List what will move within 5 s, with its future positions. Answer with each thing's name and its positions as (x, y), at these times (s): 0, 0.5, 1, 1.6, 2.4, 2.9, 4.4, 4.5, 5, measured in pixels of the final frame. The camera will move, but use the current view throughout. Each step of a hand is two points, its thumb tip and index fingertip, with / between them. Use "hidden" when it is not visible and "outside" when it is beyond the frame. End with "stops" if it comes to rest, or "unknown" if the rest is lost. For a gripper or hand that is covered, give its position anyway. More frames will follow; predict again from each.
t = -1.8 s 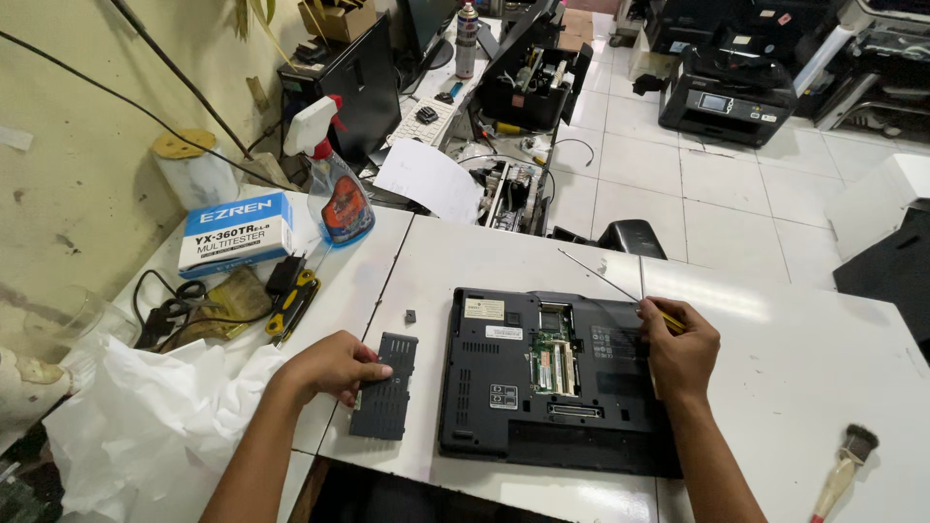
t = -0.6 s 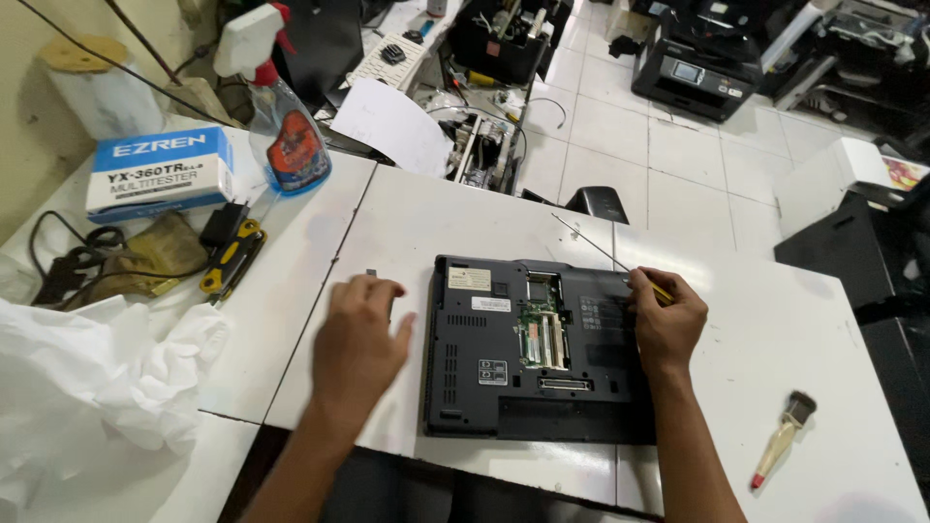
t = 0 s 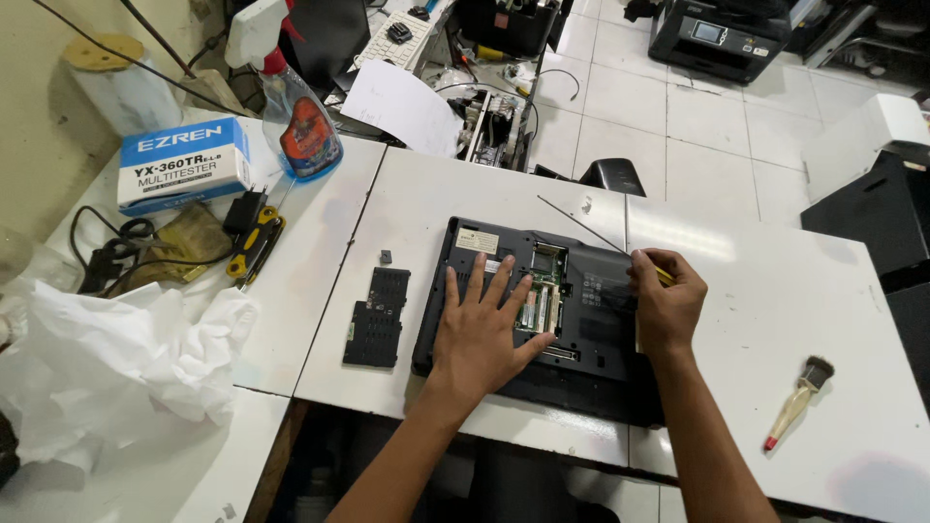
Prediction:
black laptop: (541, 320) (524, 317) stops
long yellow-handled screwdriver: (628, 254) (591, 262) (590, 261) (582, 288) (594, 285) (590, 269) (588, 272) (588, 271) (594, 268)
left hand: (557, 336)/(527, 282) (538, 335)/(502, 283) (485, 315)/(472, 276) (443, 312)/(459, 288) (441, 311)/(453, 310) (517, 368)/(523, 331) (432, 241)/(405, 218) (431, 242)/(399, 220) (450, 253)/(406, 218)
right hand: (637, 252)/(639, 253) (606, 260)/(609, 260) (605, 258)/(617, 261) (608, 253)/(617, 278) (625, 253)/(627, 279) (635, 245)/(635, 269) (601, 256)/(620, 270) stops

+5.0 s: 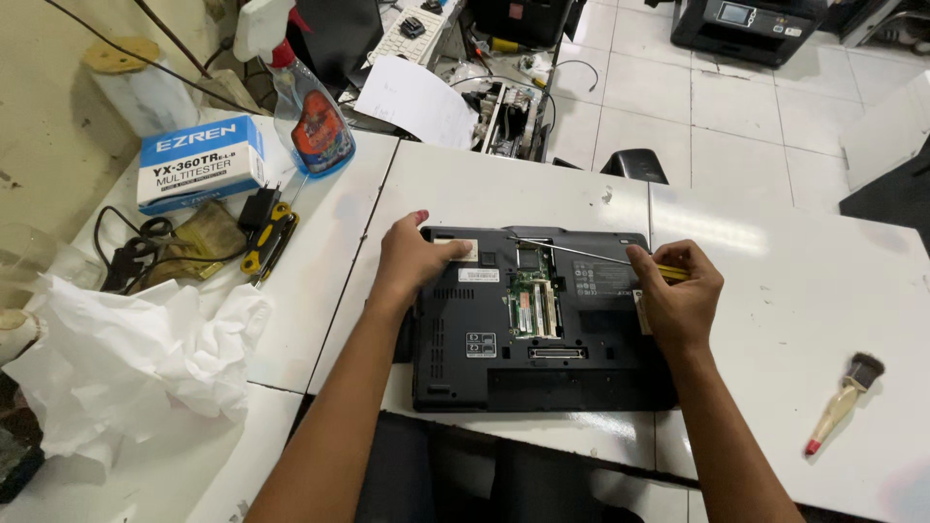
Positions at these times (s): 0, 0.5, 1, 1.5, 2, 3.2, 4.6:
long yellow-handled screwdriver: (618, 261) (611, 265) (613, 266) (618, 262) (622, 257) (673, 252) (659, 253)
left hand: (466, 248)/(420, 214) (477, 255)/(443, 222) (499, 260)/(473, 226) (522, 289)/(487, 231) (516, 291)/(487, 232) (540, 338)/(480, 288) (466, 279)/(422, 278)
right hand: (630, 247)/(651, 261) (624, 254)/(642, 266) (627, 251)/(644, 265) (641, 247)/(650, 265) (649, 246)/(654, 260) (692, 274)/(688, 262) (678, 279)/(675, 263)

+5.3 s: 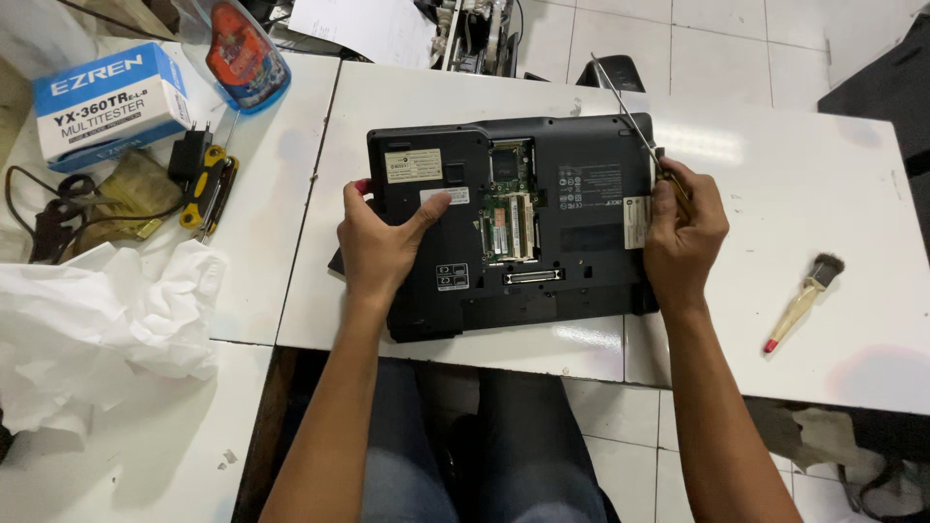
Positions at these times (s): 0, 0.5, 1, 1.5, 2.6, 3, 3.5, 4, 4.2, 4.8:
long yellow-handled screwdriver: (645, 141) (664, 159) (648, 184) (641, 198) (639, 199) (645, 198) (647, 209) stops
left hand: (446, 194)/(369, 184) (454, 220)/(363, 178) (462, 230)/(364, 181) (459, 236)/(360, 186) (468, 229)/(380, 184) (469, 237)/(376, 186) (460, 243)/(365, 192) (465, 245)/(370, 192) (464, 246)/(368, 193) (465, 256)/(364, 199)
right hand: (665, 177)/(664, 157) (669, 186)/(681, 178) (657, 192)/(674, 207) (647, 201)/(672, 219) (646, 203)/(669, 222) (655, 204)/(674, 224) (647, 210)/(674, 227) (646, 209)/(673, 225) (641, 213)/(674, 232) (650, 213)/(679, 231)

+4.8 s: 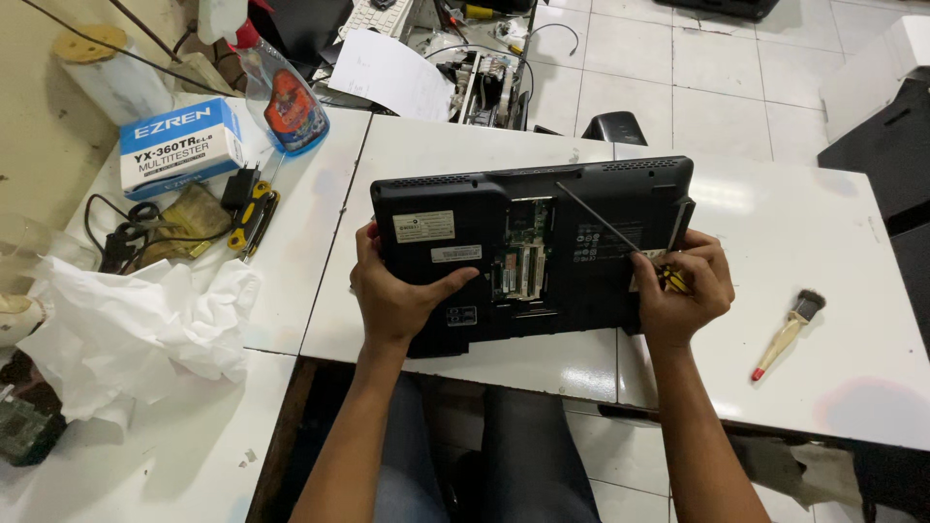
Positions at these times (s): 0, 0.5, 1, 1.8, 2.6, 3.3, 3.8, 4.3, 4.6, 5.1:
long yellow-handled screwdriver: (632, 244) (640, 237) (636, 226) (632, 219) (626, 211) (622, 209) (621, 208) (674, 189) (669, 197) (658, 207)
left hand: (471, 278)/(387, 228) (468, 280)/(385, 227) (459, 262)/(387, 216) (456, 252)/(393, 212) (458, 247)/(389, 210) (456, 239)/(388, 208) (453, 234)/(389, 208) (461, 239)/(392, 207) (468, 243)/(404, 206) (469, 240)/(408, 206)
right hand: (634, 246)/(661, 262) (643, 243)/(663, 259) (643, 232)/(659, 251) (638, 226)/(651, 244) (629, 220)/(647, 239) (626, 219)/(645, 231) (625, 217)/(644, 228) (689, 212)/(669, 229) (684, 223)/(667, 237) (666, 237)/(653, 248)

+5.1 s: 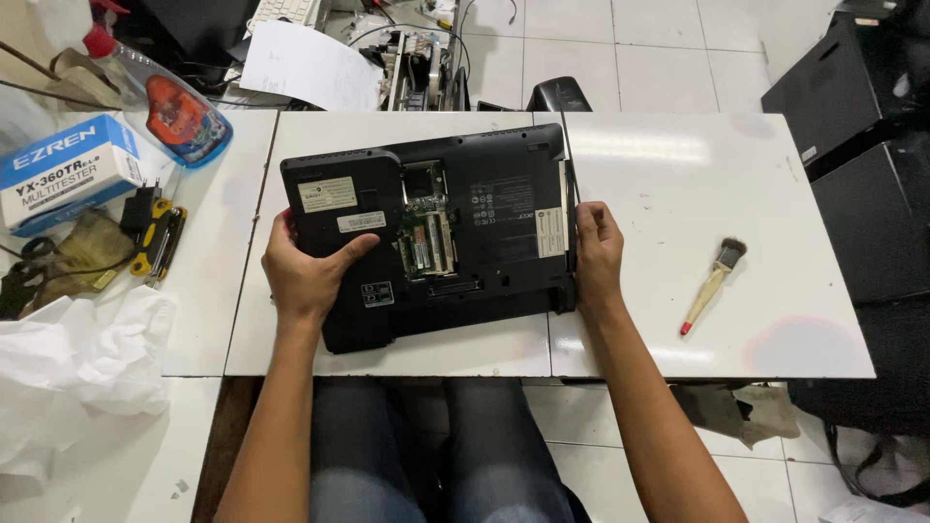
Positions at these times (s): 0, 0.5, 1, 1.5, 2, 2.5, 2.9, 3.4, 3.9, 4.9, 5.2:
black laptop: (436, 235) (434, 235) (433, 242) (431, 245) (436, 253) (449, 258) (443, 255) stops
long yellow-handled screwdriver: (573, 174) (581, 184) (598, 196) (600, 207) (552, 199) (564, 208) (576, 214) (585, 219) stops
left hand: (376, 234)/(310, 207) (376, 248)/(307, 208) (378, 261)/(297, 213) (377, 261)/(297, 213) (380, 231)/(333, 231) (398, 241)/(316, 208) (395, 251)/(307, 197) (386, 252)/(300, 216) (380, 253)/(297, 223) (376, 255)/(303, 234) (374, 255)/(301, 234)
right hand: (583, 204)/(573, 217) (588, 209)/(576, 232) (590, 212)/(575, 230) (589, 206)/(564, 218) (555, 220)/(570, 227) (567, 230)/(582, 237) (573, 231)/(590, 244) (575, 235)/(595, 251) (581, 236)/(601, 253) stops

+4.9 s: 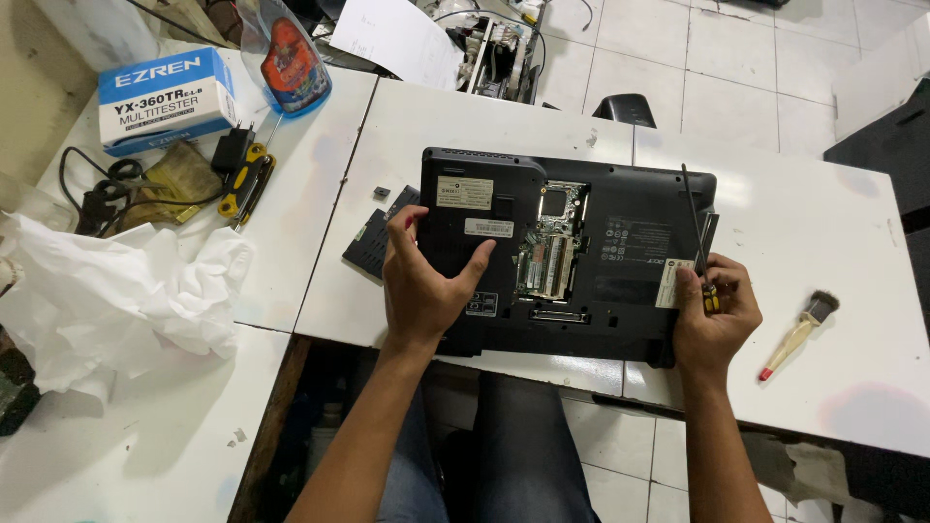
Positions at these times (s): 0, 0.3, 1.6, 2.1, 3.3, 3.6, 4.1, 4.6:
black laptop: (559, 257) (559, 255) (553, 259) (550, 266) (570, 276) stops
long yellow-handled screwdriver: (700, 250) (699, 248) (696, 242) (692, 244) (685, 239) (679, 242) stops
left hand: (491, 243)/(424, 208) (488, 242)/(422, 207) (491, 242)/(426, 207) (497, 246)/(432, 204) (477, 225)/(455, 207) (483, 231)/(463, 205) (499, 238)/(468, 203) (527, 253)/(495, 205)
right hand: (684, 268)/(701, 290) (684, 266)/(699, 287) (684, 262)/(700, 279) (681, 265)/(697, 280) (676, 263)/(688, 273) stops

